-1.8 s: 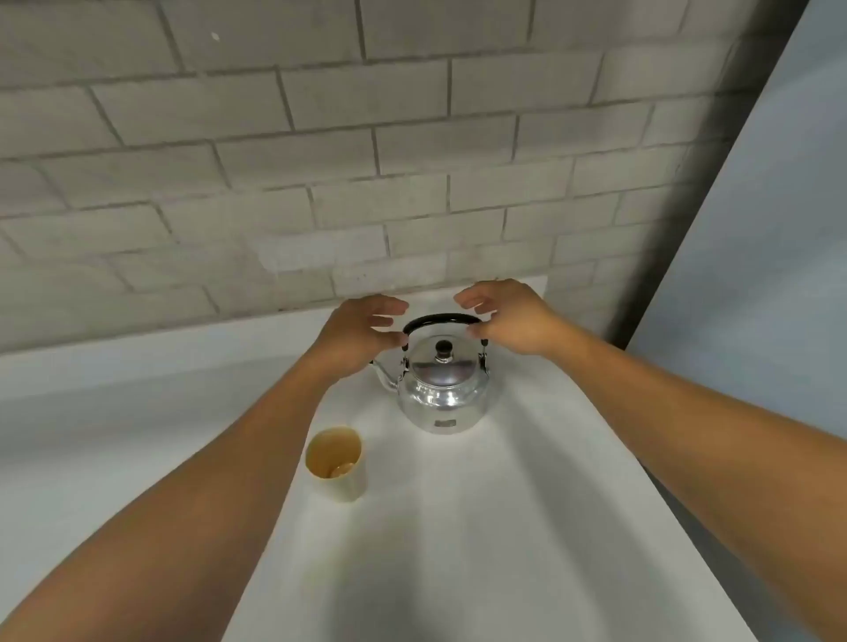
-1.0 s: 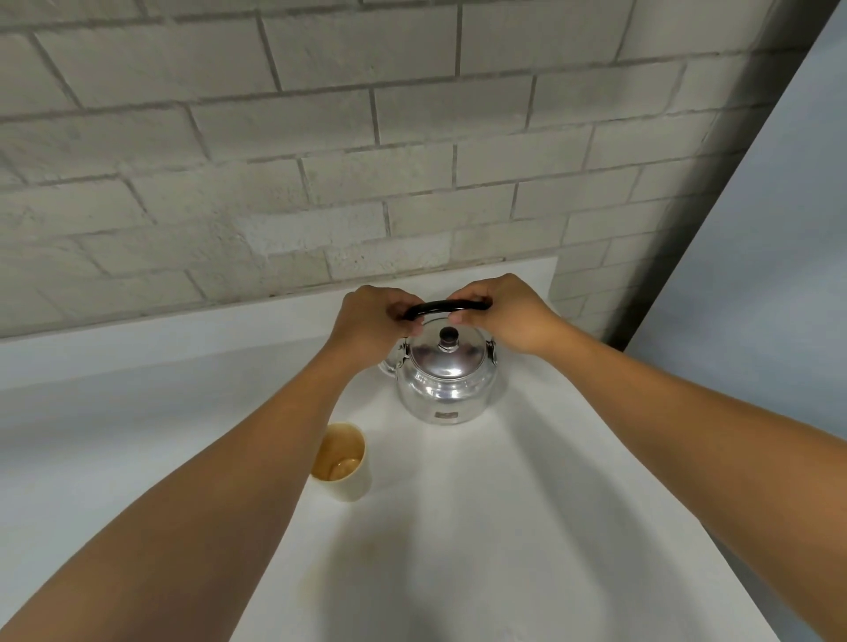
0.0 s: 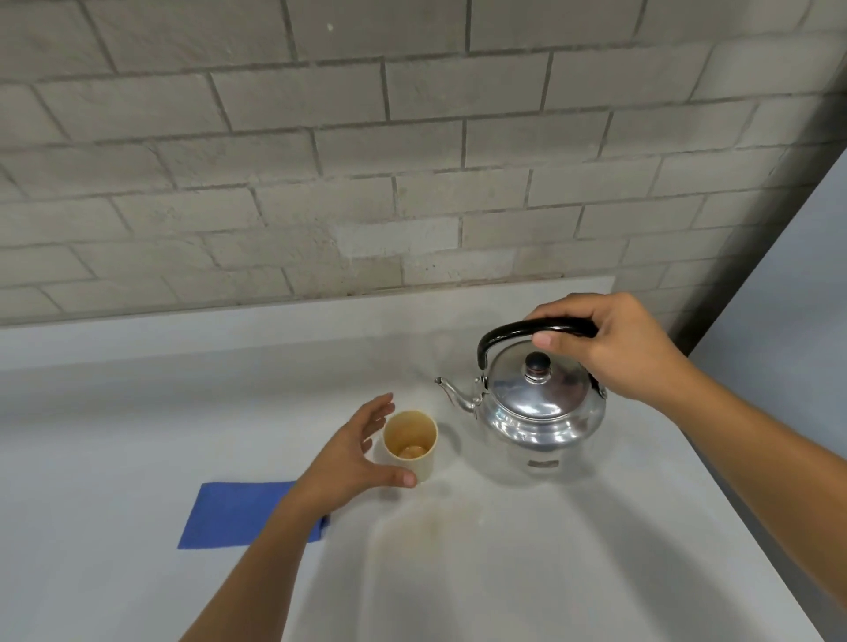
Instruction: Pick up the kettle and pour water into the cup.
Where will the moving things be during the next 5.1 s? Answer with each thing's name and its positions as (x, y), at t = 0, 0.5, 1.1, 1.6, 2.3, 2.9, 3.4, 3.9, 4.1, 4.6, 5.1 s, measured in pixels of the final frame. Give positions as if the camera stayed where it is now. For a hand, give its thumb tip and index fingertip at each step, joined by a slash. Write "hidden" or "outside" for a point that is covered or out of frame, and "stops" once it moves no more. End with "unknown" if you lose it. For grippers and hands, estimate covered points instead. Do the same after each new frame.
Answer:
silver kettle with black handle: (539, 401) (528, 424) (531, 424) (541, 411) (545, 400) (547, 397) (547, 397) (526, 428) (525, 432) (540, 391) (517, 374)
left hand: (415, 490)/(396, 399) (427, 478)/(411, 418) (429, 472)/(409, 415) (430, 471)/(408, 415) (430, 469)/(408, 415) (428, 470)/(407, 416) (428, 470)/(407, 416) (430, 471)/(409, 416) (430, 471)/(409, 415) (444, 361)/(432, 318) (480, 342)/(482, 318)
right hand: (537, 338)/(528, 319) (517, 366)/(506, 349) (488, 370)/(470, 355) (486, 368)/(466, 357) (486, 358)/(465, 350) (481, 355)/(461, 352) (478, 356)/(459, 354) (497, 370)/(481, 355) (503, 374)/(489, 358) (533, 327)/(532, 316) (526, 320)/(524, 308)

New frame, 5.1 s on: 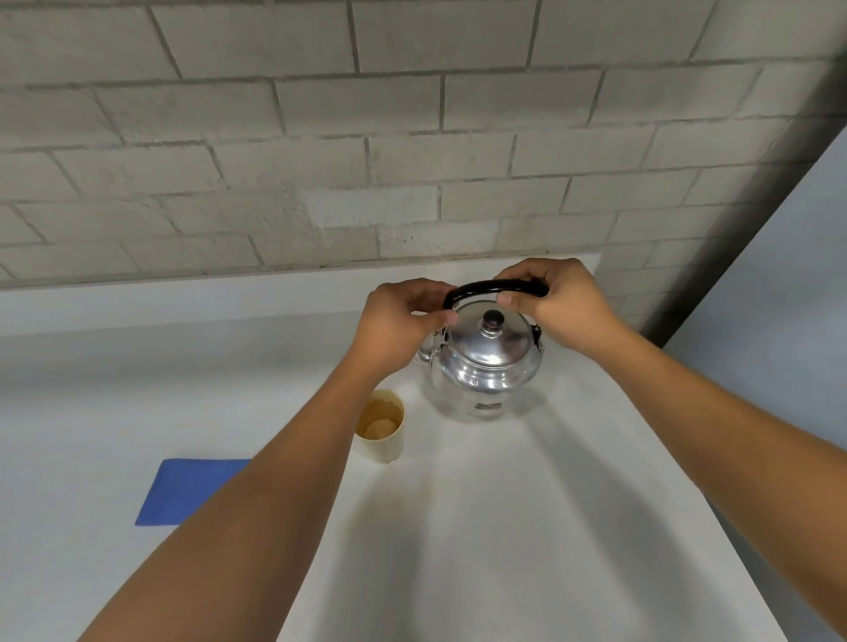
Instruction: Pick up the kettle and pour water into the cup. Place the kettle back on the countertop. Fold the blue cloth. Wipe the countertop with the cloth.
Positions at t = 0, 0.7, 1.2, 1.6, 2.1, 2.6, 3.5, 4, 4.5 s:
silver kettle with black handle: (488, 355) (482, 365) stops
blue cloth: (196, 488) (196, 488) (196, 488) (196, 488) (187, 507) (201, 503) (307, 555) (434, 590) (422, 578)
left hand: (450, 321)/(452, 295) (447, 333)/(448, 316) (445, 335)/(444, 306) (336, 375)/(349, 353) (173, 490)/(206, 458) (185, 489)/(205, 460) (294, 540)/(299, 531) (396, 589)/(398, 576) (297, 577)/(296, 505)
right hand: (498, 298)/(495, 285) (493, 315)/(485, 301) (486, 314)/(479, 285) (360, 346)/(355, 334) (257, 470)/(261, 445) (265, 480)/(274, 466) (371, 495)/(380, 489) (469, 521)/(480, 497) (421, 551)/(479, 509)

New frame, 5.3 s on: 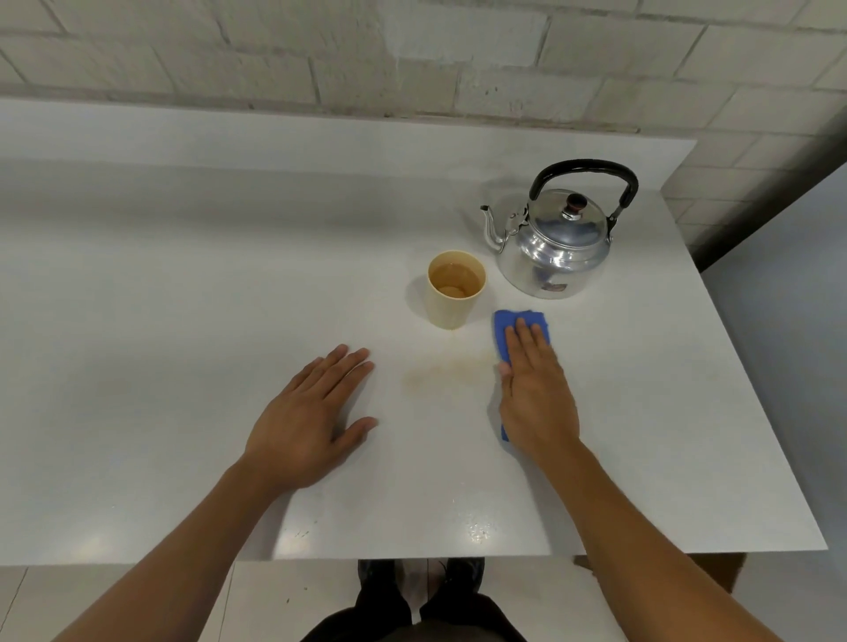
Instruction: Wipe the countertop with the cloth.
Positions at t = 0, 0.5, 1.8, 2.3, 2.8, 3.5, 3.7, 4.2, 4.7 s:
blue cloth: (519, 342) (504, 361) (469, 381) (373, 402) (387, 343) (379, 329) (333, 364) (434, 407) (460, 406)
left hand: (371, 412)/(365, 360) (369, 412)/(363, 361) (354, 444)/(336, 359) (339, 440)/(315, 356) (342, 450)/(314, 358) (341, 452)/(306, 347) (334, 443)/(289, 336) (359, 389)/(359, 359) (407, 386)/(402, 354)
right hand: (509, 362)/(519, 326) (523, 397)/(508, 357) (501, 412)/(473, 375) (405, 437)/(376, 405) (404, 377)/(393, 338) (400, 375)/(382, 316) (365, 402)/(333, 358) (451, 405)/(423, 379) (505, 400)/(510, 377)

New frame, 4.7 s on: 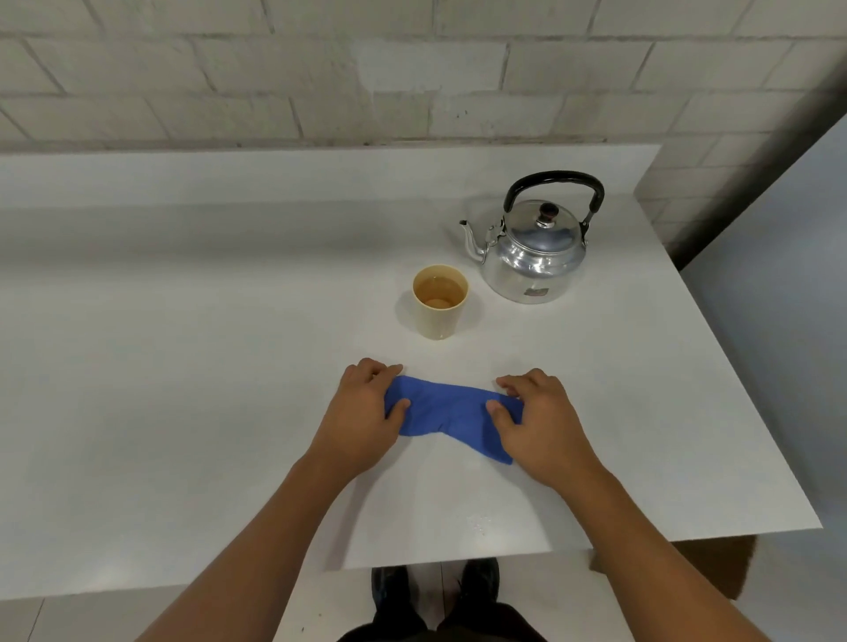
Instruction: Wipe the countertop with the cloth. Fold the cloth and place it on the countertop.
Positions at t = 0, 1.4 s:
blue cloth: (453, 412) (261, 392)
left hand: (401, 396)/(395, 367) (197, 380)/(191, 375)
right hand: (496, 403)/(500, 381) (313, 378)/(315, 366)

